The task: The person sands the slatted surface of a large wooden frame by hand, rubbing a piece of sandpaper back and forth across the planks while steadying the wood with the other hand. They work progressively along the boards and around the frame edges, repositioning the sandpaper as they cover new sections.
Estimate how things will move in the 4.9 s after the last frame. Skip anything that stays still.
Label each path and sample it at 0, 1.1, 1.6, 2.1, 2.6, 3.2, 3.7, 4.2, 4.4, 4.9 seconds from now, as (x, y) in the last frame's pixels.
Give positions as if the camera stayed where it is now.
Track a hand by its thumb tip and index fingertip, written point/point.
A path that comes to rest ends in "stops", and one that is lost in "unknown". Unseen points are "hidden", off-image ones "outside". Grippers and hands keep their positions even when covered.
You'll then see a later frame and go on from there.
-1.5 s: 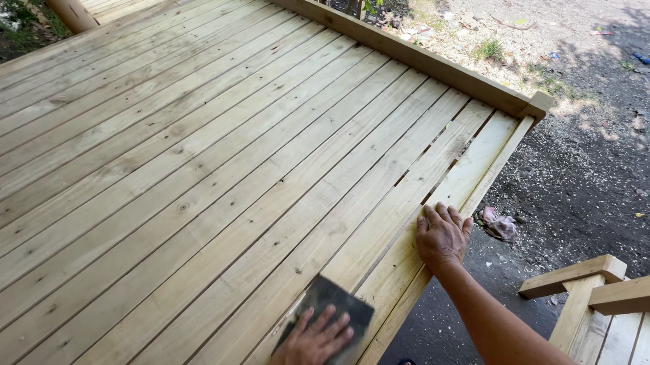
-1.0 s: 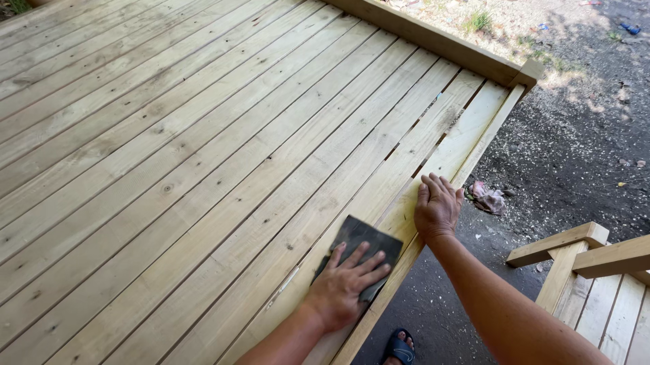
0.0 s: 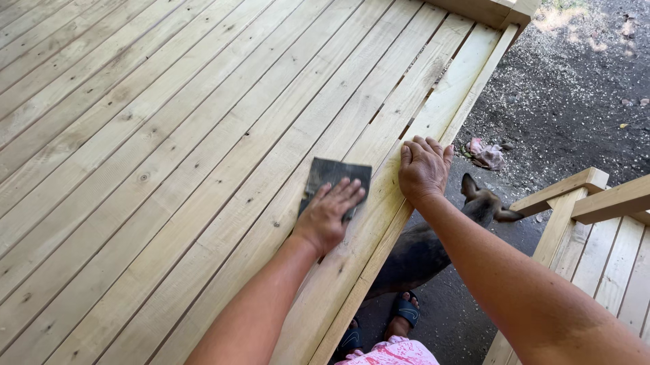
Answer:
dark gray sandpaper sheet: (335, 191) (326, 213) (352, 212) (360, 217) (364, 200) (363, 180) (368, 174) (374, 157) (376, 138) (376, 148)
left hand: (354, 213)/(364, 191) (347, 237)/(353, 212) (361, 234)/(382, 216) (367, 250)/(389, 223) (370, 226)/(395, 197) (371, 203)/(390, 178) (384, 194)/(394, 169) (394, 169)/(400, 147) (397, 152)/(400, 130) (402, 159)/(402, 135)
right hand: (403, 146)/(404, 144) (403, 149)/(404, 147) (403, 147)/(408, 134) (405, 151)/(413, 136) (402, 156)/(411, 140) (406, 140)/(418, 122) (415, 125)/(422, 109) (421, 112)/(423, 99) (419, 115)/(420, 101) (418, 110)/(425, 91)

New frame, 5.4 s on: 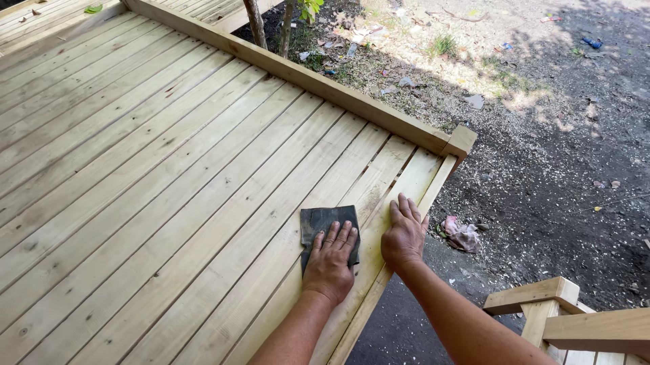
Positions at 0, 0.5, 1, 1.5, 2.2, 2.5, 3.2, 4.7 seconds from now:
dark gray sandpaper sheet: (329, 237) (334, 235) (341, 227) (356, 205) (351, 217) (355, 199) (365, 189) (345, 222)
left hand: (348, 260)/(353, 227) (350, 257)/(357, 225) (357, 252)/(368, 223) (369, 223)/(380, 197) (362, 242)/(380, 212) (368, 220)/(380, 193) (379, 204)/(390, 180) (353, 241)/(373, 217)
right hand: (395, 224)/(394, 200) (399, 226)/(396, 202) (398, 230)/(396, 206) (394, 229)/(396, 207) (398, 229)/(397, 202) (405, 215)/(407, 189) (420, 199)/(421, 178) (416, 205)/(416, 181)

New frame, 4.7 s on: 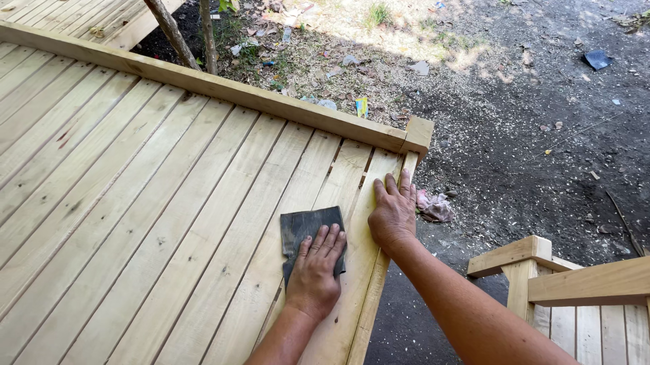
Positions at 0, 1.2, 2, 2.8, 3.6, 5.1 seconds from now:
dark gray sandpaper sheet: (313, 243) (311, 264) (330, 204) (344, 169) (330, 231) (275, 167)
left hand: (326, 263)/(342, 230) (325, 292)/(340, 253) (348, 219)/(359, 192) (369, 184)/(368, 156) (346, 252)/(356, 215) (303, 173)/(300, 151)

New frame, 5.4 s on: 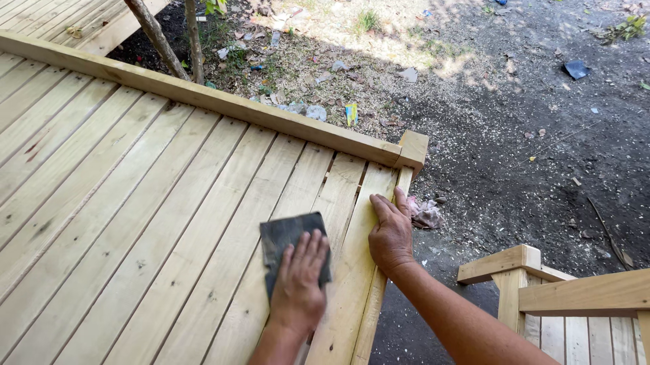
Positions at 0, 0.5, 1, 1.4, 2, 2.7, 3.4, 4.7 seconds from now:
dark gray sandpaper sheet: (296, 252) (303, 177) (328, 239) (318, 326) (309, 330) (299, 323) (300, 267) (337, 248)
left hand: (315, 267)/(324, 233) (325, 189)/(327, 160) (346, 261)/(358, 225) (352, 362)/(354, 308) (337, 352)/(342, 305) (319, 352)/(331, 310) (317, 287)/(332, 251) (360, 269)/(370, 246)
right hand: (384, 218)/(373, 197) (386, 218)/(374, 197) (385, 215)/(376, 194) (387, 214)/(376, 194) (371, 225)/(369, 201) (360, 248)/(362, 222) (369, 255)/(363, 224) (366, 260)/(378, 226)

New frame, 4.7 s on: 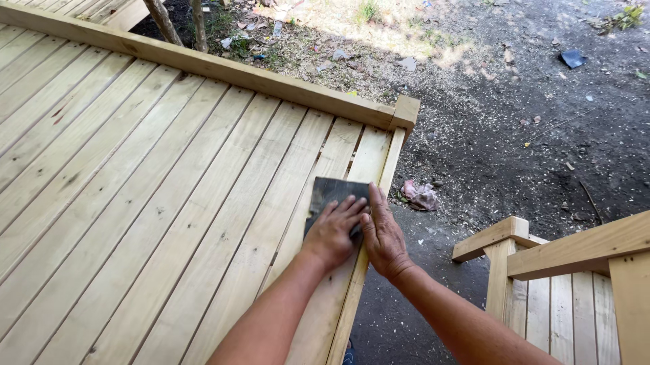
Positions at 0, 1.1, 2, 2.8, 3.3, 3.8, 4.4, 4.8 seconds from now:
dark gray sandpaper sheet: (337, 208) (300, 201) (339, 169) (311, 245) (338, 196) (321, 259) (348, 194) (337, 221)
left hand: (359, 226)/(367, 206) (324, 208)/(327, 185) (361, 157)/(352, 161) (327, 233)/(313, 231) (355, 189)/(344, 174) (349, 254)/(330, 232) (372, 201)/(369, 170) (362, 230)/(356, 195)
right hand: (363, 214)/(374, 184) (363, 108)/(360, 90) (339, 113)/(348, 130) (333, 113)/(346, 129) (335, 109)/(350, 129) (335, 107)/(352, 127) (333, 121)/(330, 124) (334, 118)/(338, 128)

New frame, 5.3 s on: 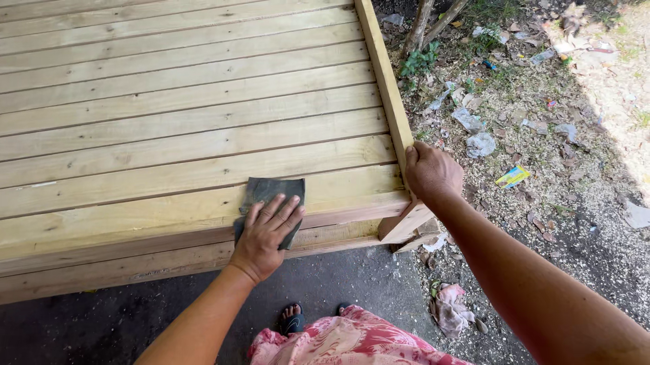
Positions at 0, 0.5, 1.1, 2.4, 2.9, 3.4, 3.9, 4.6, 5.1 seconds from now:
dark gray sandpaper sheet: (271, 211) (314, 203) (327, 199) (281, 213) (319, 202) (358, 196) (338, 198) (189, 217) (148, 224)
left hand: (282, 234)/(303, 208) (333, 222)/(352, 203) (349, 218)/(361, 196) (298, 240)/(313, 213) (339, 218)/(355, 200) (374, 218)/(390, 195) (359, 223)/(368, 192) (210, 234)/(216, 215) (169, 241)/(178, 221)
right hand: (411, 147)/(414, 160) (411, 147)/(412, 157) (410, 146)/(411, 156) (409, 145)/(410, 157) (411, 144)/(409, 150) (413, 144)/(413, 155) (424, 141)/(422, 146) (293, 169)/(303, 155) (266, 175)/(277, 167)

